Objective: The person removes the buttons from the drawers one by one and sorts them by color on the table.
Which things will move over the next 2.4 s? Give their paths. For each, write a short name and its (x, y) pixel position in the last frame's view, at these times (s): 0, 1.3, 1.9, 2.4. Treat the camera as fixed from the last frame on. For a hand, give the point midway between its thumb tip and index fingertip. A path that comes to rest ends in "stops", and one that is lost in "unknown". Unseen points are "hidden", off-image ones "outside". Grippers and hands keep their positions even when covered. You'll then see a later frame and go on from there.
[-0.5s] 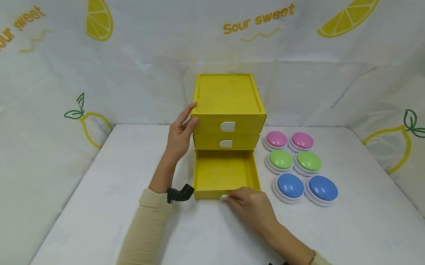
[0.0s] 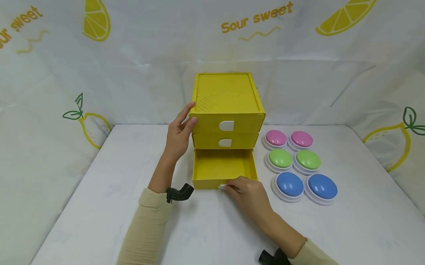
yellow plastic drawer with white handle: (225, 170) (225, 166) (224, 161) (223, 156)
right hand: (229, 189) (231, 180) (229, 169) (230, 160)

